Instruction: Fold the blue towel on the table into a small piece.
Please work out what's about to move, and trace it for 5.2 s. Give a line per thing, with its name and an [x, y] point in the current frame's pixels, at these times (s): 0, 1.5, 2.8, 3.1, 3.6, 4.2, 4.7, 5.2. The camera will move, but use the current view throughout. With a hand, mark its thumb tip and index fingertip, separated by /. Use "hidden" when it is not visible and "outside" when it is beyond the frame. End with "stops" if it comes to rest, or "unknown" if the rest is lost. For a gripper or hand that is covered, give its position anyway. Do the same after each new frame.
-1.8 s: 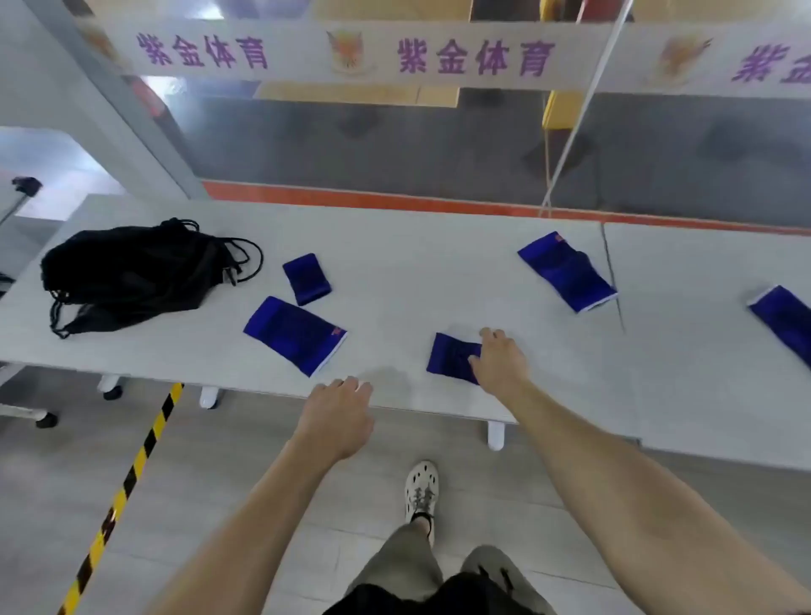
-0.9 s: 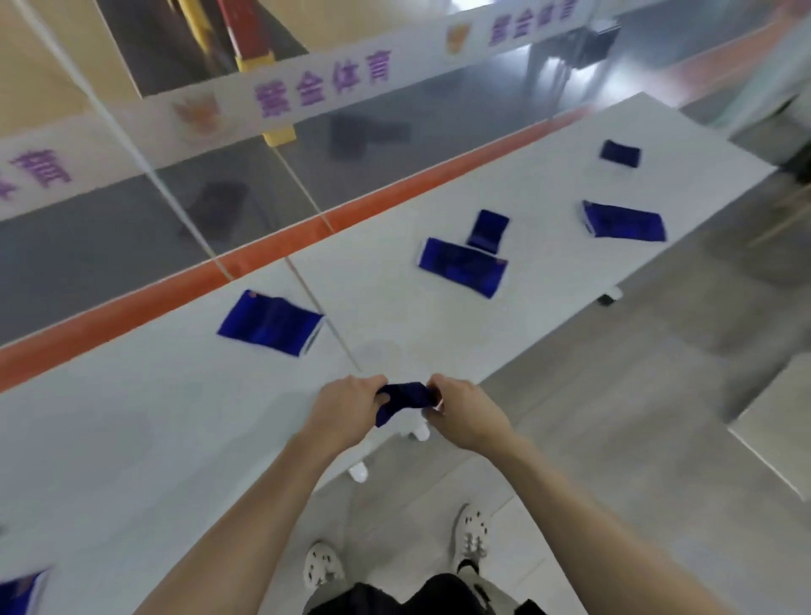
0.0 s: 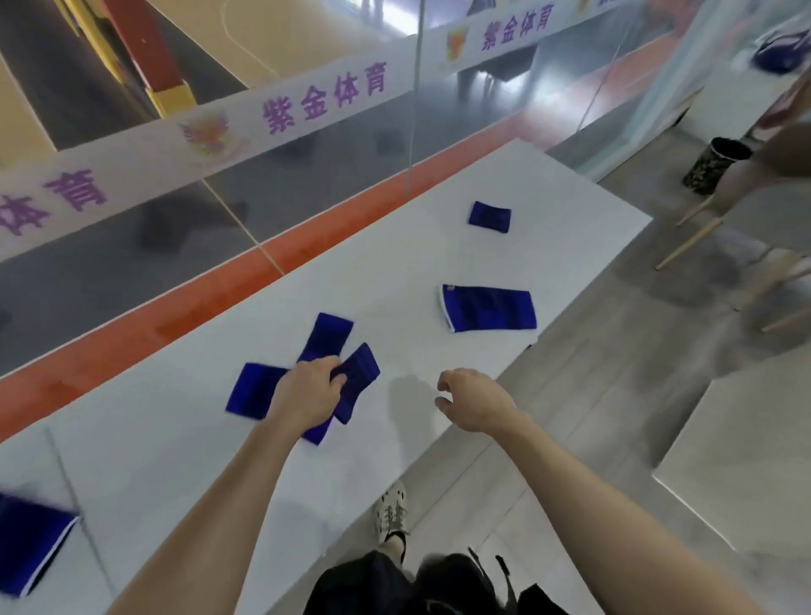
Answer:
small blue wristband: [354, 379] [419, 265] [327, 330] [334, 351] [282, 437] outside outside outside
small blue wristband: [489, 217] [464, 231] [332, 321] [337, 338] [283, 436] outside outside outside
left hand: [341, 372]/[339, 378] [410, 268]/[402, 259] [317, 332]/[319, 318] [320, 355]/[304, 339] [277, 465]/[253, 461] outside outside outside
right hand: [439, 395]/[443, 384] [465, 238]/[463, 235] [341, 311]/[342, 297] [344, 324]/[335, 323] [278, 403]/[300, 404] outside outside outside

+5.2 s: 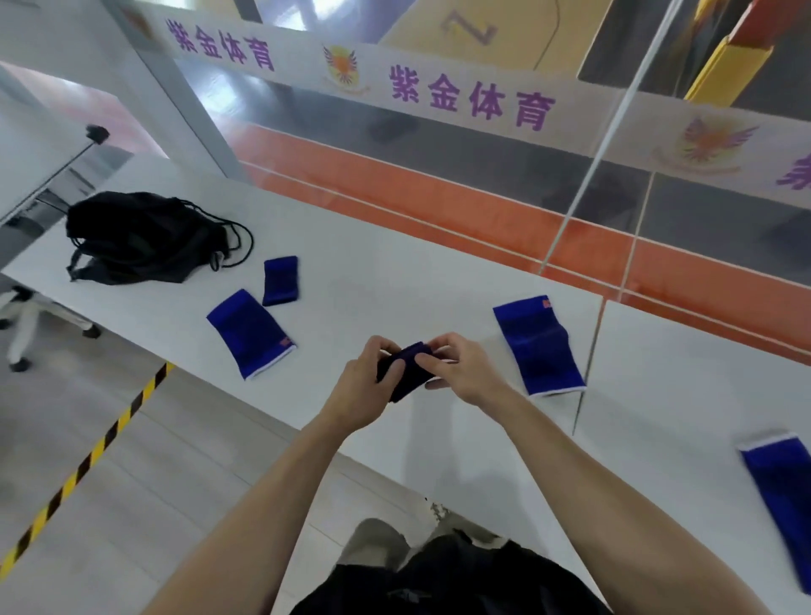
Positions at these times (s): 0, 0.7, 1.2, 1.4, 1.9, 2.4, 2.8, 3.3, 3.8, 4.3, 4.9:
small blue wristband: [407, 370] [330, 322] [321, 315] [318, 315] [330, 319] [325, 318] [324, 317] [324, 317] [324, 317] [324, 317] hidden
small blue wristband: [407, 370] [330, 322] [321, 315] [318, 315] [330, 319] [325, 318] [324, 317] [324, 317] [324, 317] [324, 317] hidden
small blue wristband: [280, 280] [280, 280] [280, 280] [280, 280] [280, 280] [280, 280] [280, 280] [290, 281] [291, 251] [478, 412] outside
left hand: [398, 359]/[395, 356] [323, 314]/[317, 312] [320, 312]/[316, 308] [317, 312]/[314, 307] [324, 314]/[319, 309] [309, 332]/[330, 308] [306, 326]/[325, 301] [294, 317]/[297, 287] [280, 247]/[281, 248] [456, 389]/[480, 410] [800, 589]/[792, 571]
right hand: [418, 357]/[426, 351] [338, 305]/[346, 309] [310, 335]/[341, 301] [310, 337]/[334, 304] [322, 339]/[340, 305] [333, 350]/[348, 326] [348, 349]/[360, 344] [355, 350]/[365, 350] [368, 350]/[380, 348] [504, 501]/[516, 499] outside

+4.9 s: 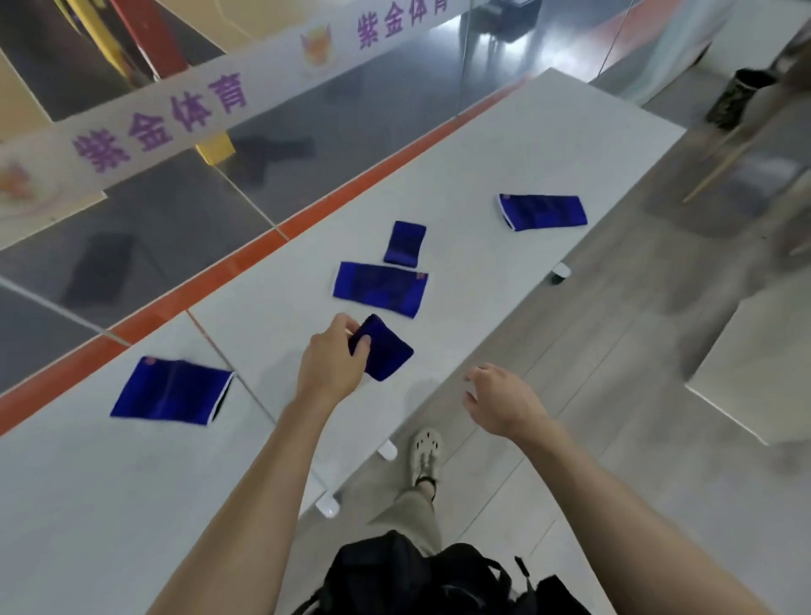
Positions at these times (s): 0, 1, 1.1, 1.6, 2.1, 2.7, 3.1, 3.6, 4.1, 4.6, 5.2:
small blue wristband: [381, 347] [419, 270] [425, 269] [425, 251] [419, 244] [402, 240] [403, 243] [408, 240] [391, 251] [358, 373] [282, 575]
small blue wristband: [405, 243] [405, 243] [405, 243] [405, 243] [405, 243] [405, 243] [403, 247] [407, 244] [390, 255] [357, 374] [282, 574]
left hand: [364, 337]/[357, 334] [392, 285]/[394, 282] [402, 288]/[401, 289] [404, 274]/[401, 275] [402, 244]/[398, 236] [388, 265]/[385, 268] [390, 268]/[378, 270] [393, 260]/[388, 258] [370, 271]/[372, 260] [325, 380]/[322, 389] [264, 590]/[237, 608]
right hand: [470, 391]/[471, 385] [435, 276]/[427, 277] [439, 269]/[432, 272] [437, 247]/[431, 244] [418, 243]/[411, 245] [414, 239]/[424, 238] [416, 240]/[423, 236] [423, 239]/[427, 239] [394, 256]/[395, 251] [354, 358]/[342, 354] [266, 551]/[299, 532]

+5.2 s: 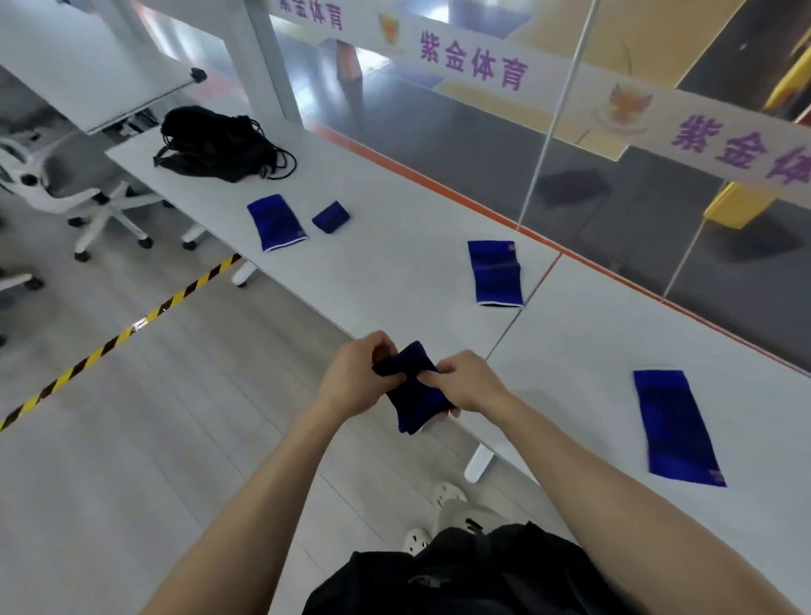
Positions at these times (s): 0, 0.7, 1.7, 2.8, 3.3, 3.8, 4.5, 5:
small blue wristband: [414, 387] [362, 262] [332, 200] [339, 227] [359, 242] [358, 234] stops
small blue wristband: [414, 387] [359, 247] [321, 185] [334, 219] [356, 237] [357, 231] stops
blue sleeve with white trim: [276, 222] [276, 222] [276, 222] [276, 222] [276, 222] [276, 222] [275, 233] [316, 247]
left hand: [401, 377]/[392, 362] [358, 281]/[351, 265] [326, 197]/[325, 195] [336, 230]/[325, 221] [349, 248]/[352, 246] [341, 244]/[353, 246] [278, 259]/[275, 258] [308, 233]/[322, 208]
right hand: [422, 372]/[435, 394] [381, 270]/[373, 279] [337, 195]/[340, 212] [349, 231]/[365, 240] [368, 272]/[377, 275] [379, 281]/[390, 286] [347, 276]/[359, 281] [347, 267]/[356, 265]

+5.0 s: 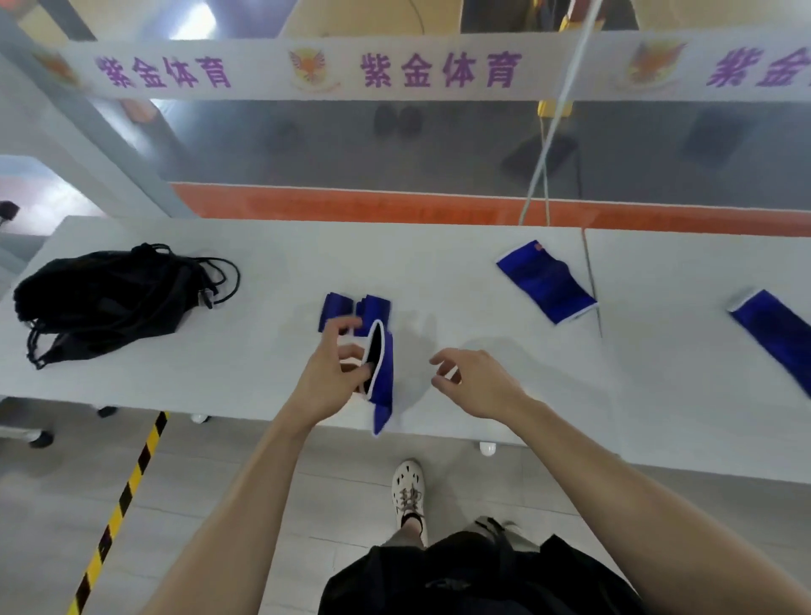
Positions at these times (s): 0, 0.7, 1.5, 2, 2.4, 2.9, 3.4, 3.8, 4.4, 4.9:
blue sleeve with white trim: [379, 374] [617, 418] [545, 308] [548, 301] [575, 326] [565, 280] [545, 295] [540, 282] [542, 278] [537, 286]
left hand: [367, 367]/[366, 328] [584, 346]/[573, 350] [506, 289]/[515, 291] [519, 273]/[522, 258] [538, 273]/[543, 265] [570, 245]/[556, 244] [504, 266]/[503, 257] [501, 253]/[497, 252] [504, 252]/[502, 251] [499, 271]/[495, 268]
right hand: [435, 377]/[432, 365] [627, 373]/[630, 394] [567, 295]/[570, 288] [558, 312]/[556, 313] [576, 291]/[556, 324] [564, 293]/[557, 304] [577, 324]/[573, 322] [582, 311]/[569, 305] [579, 309]/[575, 310] [558, 317]/[585, 316]

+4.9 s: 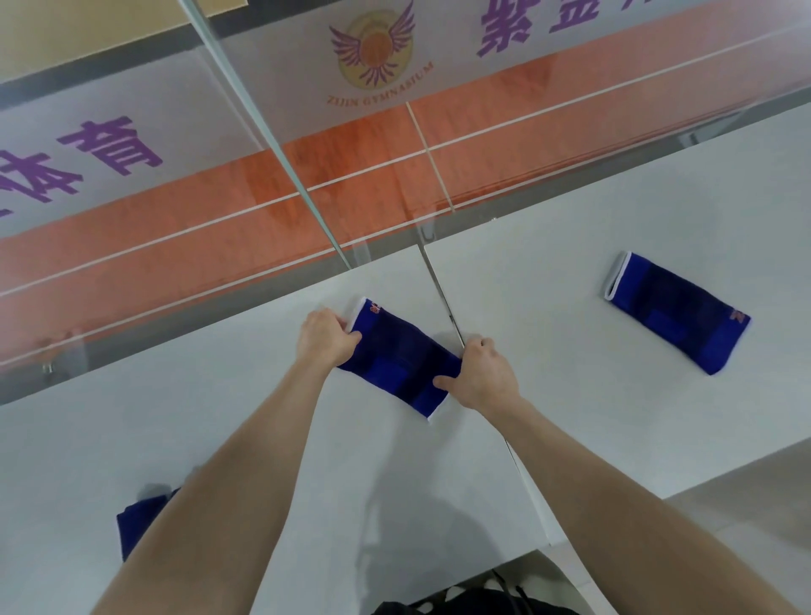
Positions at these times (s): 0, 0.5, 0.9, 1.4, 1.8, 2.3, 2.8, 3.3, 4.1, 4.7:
blue sleeve with white trim: [399, 358] [389, 402] [386, 421] [427, 437] [430, 483] [328, 503] [300, 471] [271, 468] [271, 468] hidden
blue sleeve with white trim: [399, 358] [386, 409] [383, 436] [432, 455] [437, 505] [327, 513] [298, 473] [271, 468] [271, 468] hidden
left hand: [351, 337]/[343, 340] [340, 400]/[357, 382] [365, 431]/[388, 418] [420, 434]/[412, 417] [422, 470]/[405, 454] [289, 521]/[277, 515] [311, 524]/[329, 473] [350, 483]/[358, 451] [694, 404]/[688, 371] [778, 320]/[794, 289]
right hand: [439, 378]/[469, 356] [454, 409]/[445, 403] [452, 387]/[425, 389] [477, 420]/[448, 394] [464, 449]/[444, 442] [342, 493]/[350, 441] [376, 481]/[374, 448] [493, 478]/[487, 444] outside outside

